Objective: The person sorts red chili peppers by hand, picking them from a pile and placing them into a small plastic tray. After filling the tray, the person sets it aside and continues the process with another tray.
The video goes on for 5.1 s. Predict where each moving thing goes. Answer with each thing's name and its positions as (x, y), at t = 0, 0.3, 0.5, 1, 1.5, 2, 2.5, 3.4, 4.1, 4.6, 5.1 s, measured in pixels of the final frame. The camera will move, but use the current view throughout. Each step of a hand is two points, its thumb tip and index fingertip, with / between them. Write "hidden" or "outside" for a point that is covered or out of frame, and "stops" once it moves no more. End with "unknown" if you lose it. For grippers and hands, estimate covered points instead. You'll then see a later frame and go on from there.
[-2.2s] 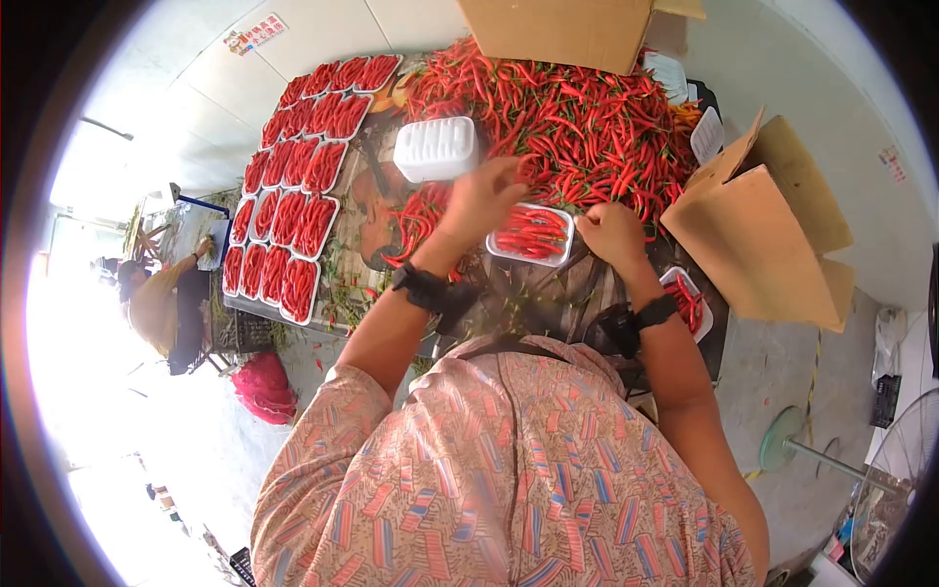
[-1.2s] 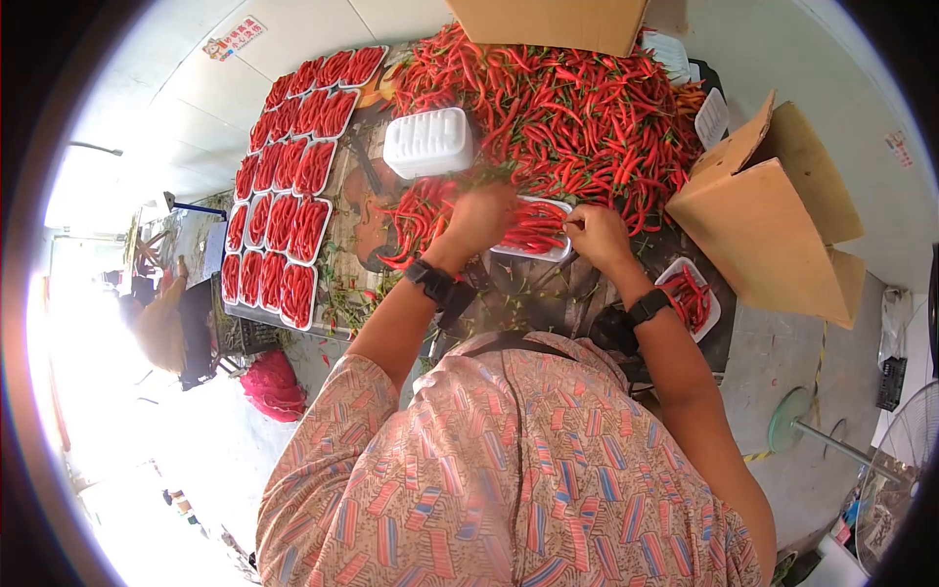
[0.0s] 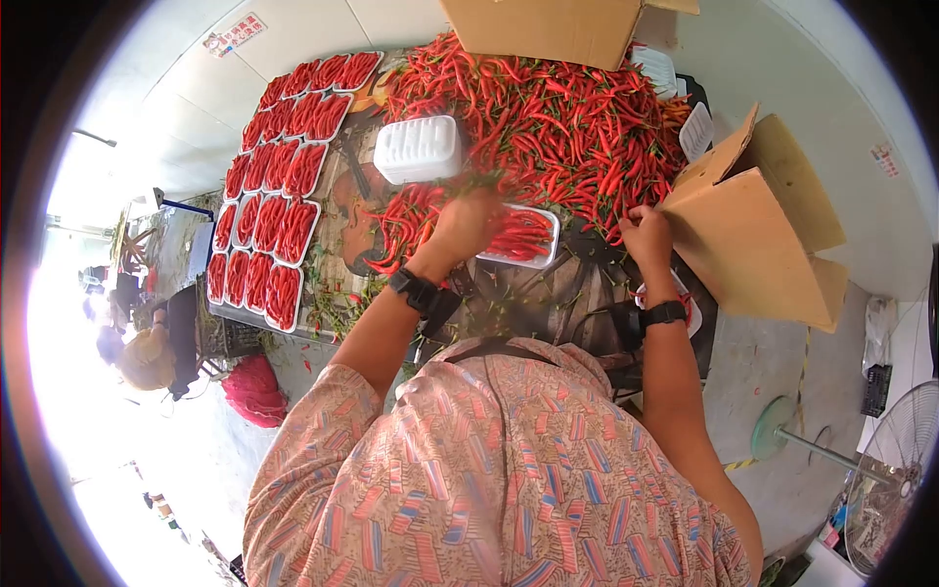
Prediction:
red chili pepper: (627, 220) (603, 218) (573, 226) (557, 233) (552, 236) (529, 225) (520, 226) (520, 229) hidden hidden hidden
red chili pepper: hidden hidden hidden hidden hidden hidden hidden hidden (574, 182) (608, 189) (564, 189)
left hand: (500, 223)/(501, 212) (543, 218)/(550, 206) (554, 225)/(561, 215) (540, 230)/(534, 225) (544, 241)/(543, 237) (520, 217)/(517, 232) (500, 219)/(499, 213) (505, 220)/(507, 213) (497, 216)/(499, 214) (537, 216)/(539, 207) (555, 198)/(558, 179)
right hand: (620, 219)/(630, 215) (602, 226)/(604, 221) (575, 231)/(576, 221) (561, 239)/(563, 232) (560, 223)/(563, 224) (544, 228)/(543, 218) (543, 228)/(546, 225) (537, 226)/(539, 224) (566, 193)/(569, 183) (609, 178)/(613, 181) (575, 187)/(572, 185)

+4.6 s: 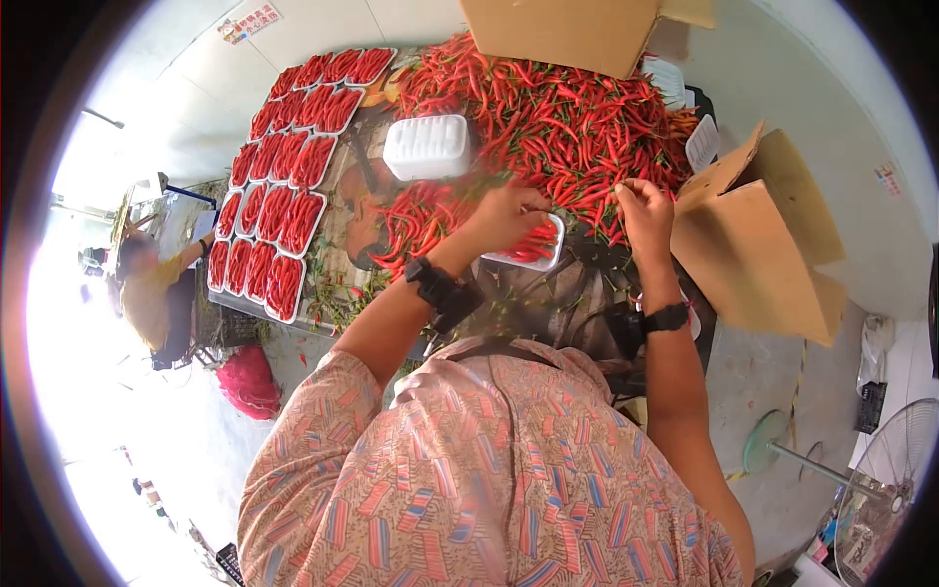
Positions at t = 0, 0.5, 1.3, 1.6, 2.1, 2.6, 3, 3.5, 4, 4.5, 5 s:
red chili pepper: (615, 195) (572, 193) (565, 203) (526, 190) hidden hidden hidden hidden hidden hidden hidden
red chili pepper: hidden hidden hidden hidden hidden hidden (609, 228) (609, 232) (563, 240) (548, 235) (535, 229)
left hand: (544, 218)/(546, 210) (564, 200)/(567, 182) (566, 205)/(562, 195) (523, 202)/(517, 193) (504, 227)/(503, 222) (503, 226)/(505, 222) (508, 227)/(511, 215) (508, 225)/(515, 211) (543, 243)/(553, 231) (537, 242)/(536, 237) (516, 218)/(516, 215)
right hand: (616, 185)/(620, 188) (583, 192)/(580, 190) (566, 204)/(568, 203) (600, 225)/(612, 236) (583, 236)/(589, 237) (589, 235)/(595, 233) (605, 227)/(610, 225) (608, 232)/(612, 231) (578, 249)/(580, 243) (606, 249)/(620, 244) (560, 236)/(560, 231)

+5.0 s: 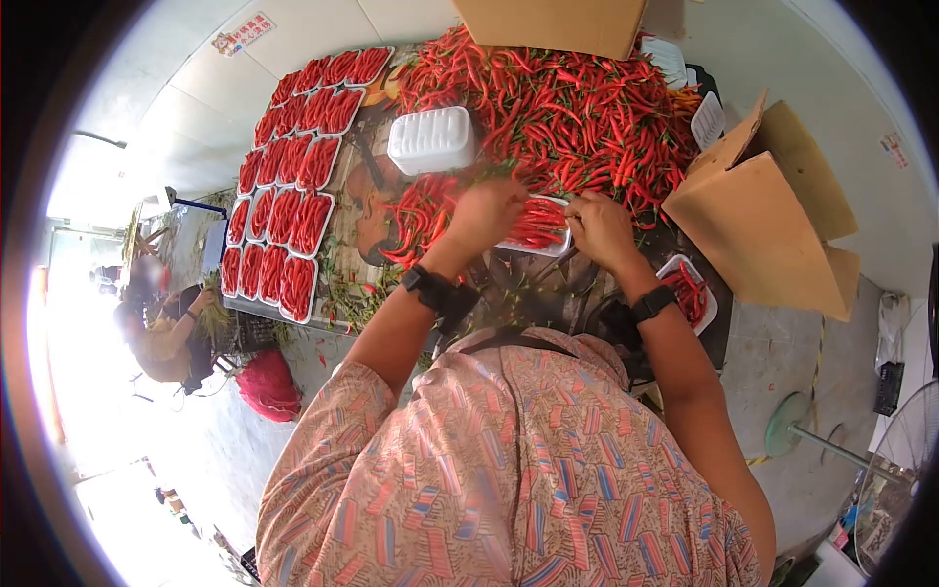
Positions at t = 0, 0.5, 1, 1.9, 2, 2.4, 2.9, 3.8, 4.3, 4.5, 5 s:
red chili pepper: hidden hidden hidden (617, 168) (612, 168) (598, 184) (579, 185) (531, 203) (525, 214) stops
left hand: (523, 204)/(523, 201) (515, 216)/(518, 212) (515, 215)/(514, 215) (521, 211)/(519, 212) (519, 213)/(514, 215) (538, 199)/(538, 195) (554, 210)/(551, 211) (513, 216)/(514, 206) (495, 219)/(499, 214) (497, 218)/(499, 211) (502, 212)/(508, 209)
right hand: (569, 220)/(569, 215) (559, 224)/(559, 220) (564, 219)/(564, 217) (614, 187)/(623, 177) (612, 184)/(621, 174) (601, 183)/(603, 186) (577, 188)/(572, 186) (540, 211)/(538, 196) (553, 228)/(554, 221) stops

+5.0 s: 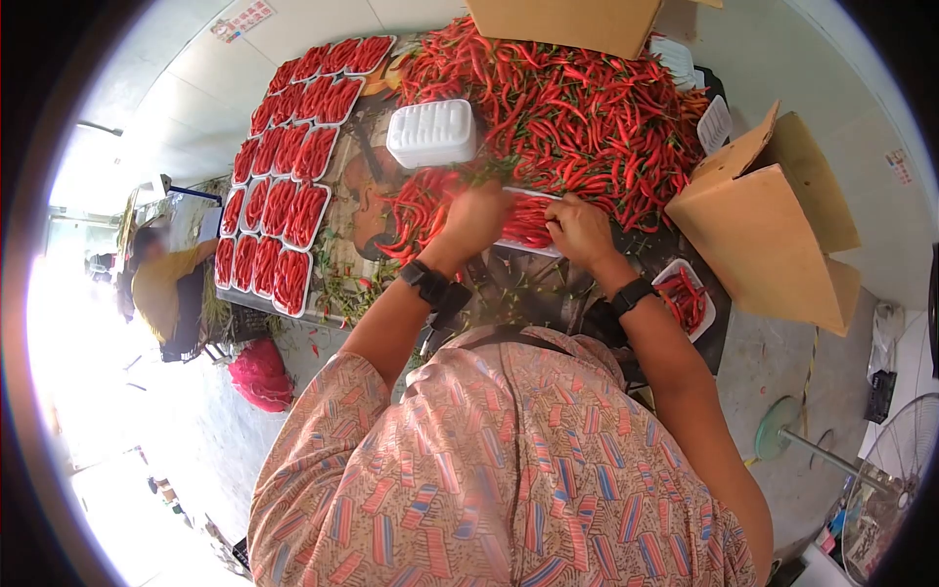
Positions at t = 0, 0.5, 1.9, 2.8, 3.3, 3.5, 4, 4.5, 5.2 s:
red chili pepper: hidden (620, 196) (564, 224) (546, 224) (542, 220) (546, 218) hidden hidden hidden
red chili pepper: hidden hidden hidden hidden hidden hidden hidden (631, 191) (594, 204)
left hand: (503, 210)/(509, 207) (512, 210)/(513, 206) (553, 234)/(561, 221) (514, 218)/(521, 210) (523, 216)/(524, 216) (532, 217)/(534, 216) (524, 215)/(526, 211) (523, 216)/(528, 209) (573, 222)/(565, 223)
right hand: (551, 225)/(552, 219) (610, 198)/(618, 194) (582, 228)/(584, 223) (571, 237)/(574, 227) (559, 226)/(560, 217) (562, 224)/(561, 217) (608, 198)/(615, 202) (621, 190)/(629, 202) (588, 213)/(585, 205)

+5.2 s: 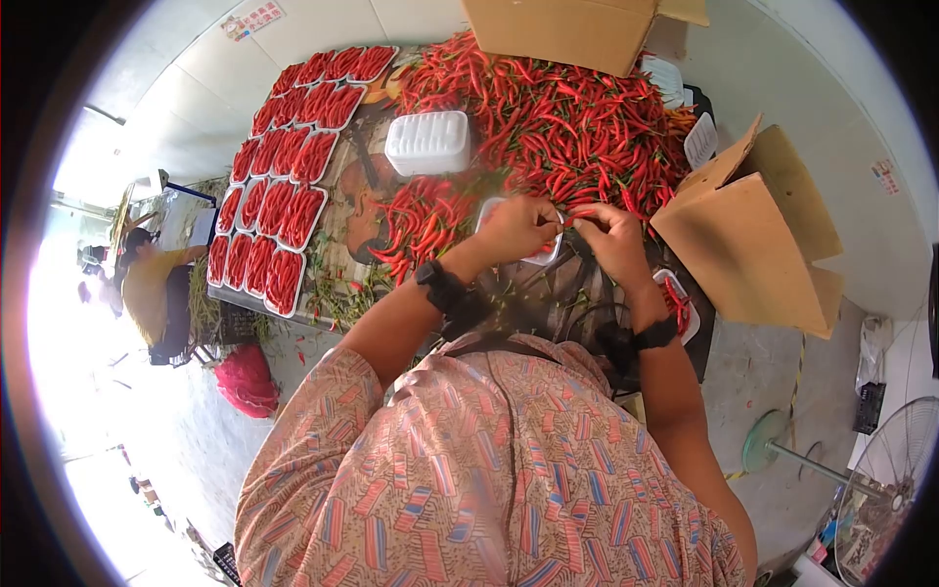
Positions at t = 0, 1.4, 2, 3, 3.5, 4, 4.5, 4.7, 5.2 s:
red chili pepper: (581, 213) (524, 230) hidden hidden hidden hidden hidden hidden hidden
red chili pepper: hidden hidden (632, 229) (563, 245) (551, 232) (707, 48) hidden hidden hidden
left hand: (561, 230)/(553, 231) (489, 227)/(491, 224) (495, 224)/(497, 221) (551, 243)/(550, 236) (509, 260)/(510, 255) (495, 240)/(496, 240) (486, 247)/(486, 243) (502, 244)/(501, 240) (519, 238)/(518, 235)
right hand: (576, 221)/(573, 213) (599, 228)/(601, 221) (621, 230)/(630, 232) (570, 252)/(572, 239) (564, 239)/(562, 236) (709, 56)/(716, 47) (644, 120)/(644, 121) (603, 197)/(611, 190) (598, 206)/(601, 204)

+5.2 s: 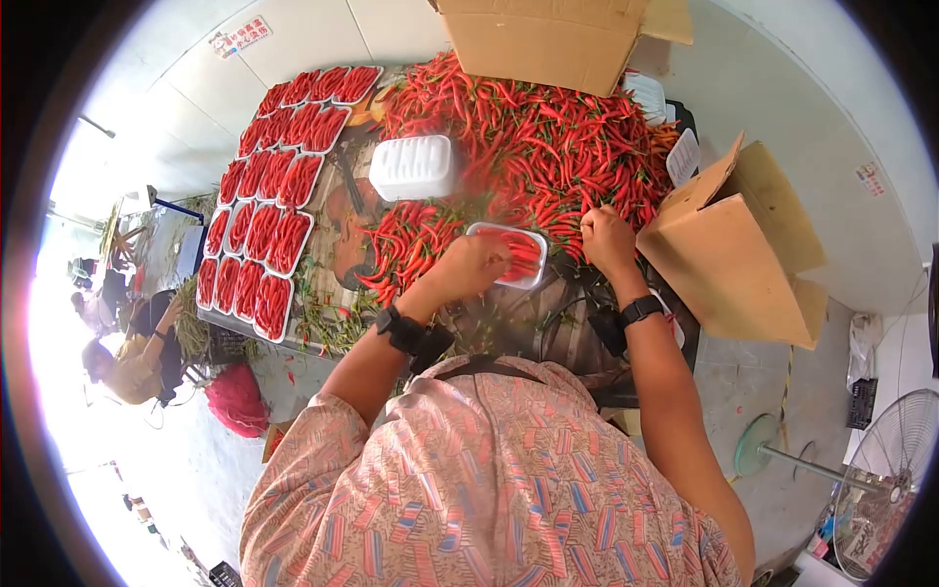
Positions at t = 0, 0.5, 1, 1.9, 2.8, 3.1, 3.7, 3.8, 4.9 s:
red chili pepper: (587, 217) (581, 234) (539, 253) (536, 253) (518, 250) (510, 250) (512, 256) (513, 256) hidden
left hand: (503, 265)/(502, 261) (508, 263)/(513, 257) (531, 255)/(532, 249) (531, 249)/(532, 255) (503, 248)/(506, 241) (485, 252)/(489, 247) (500, 255)/(503, 252) stops
right hand: (581, 228)/(584, 226) (574, 243)/(579, 240) (550, 264)/(551, 255) (548, 261)/(547, 244) (537, 261)/(537, 249) (532, 265)/(535, 258) (524, 265)/(524, 257) (522, 264)/(521, 257) (576, 244)/(576, 233)

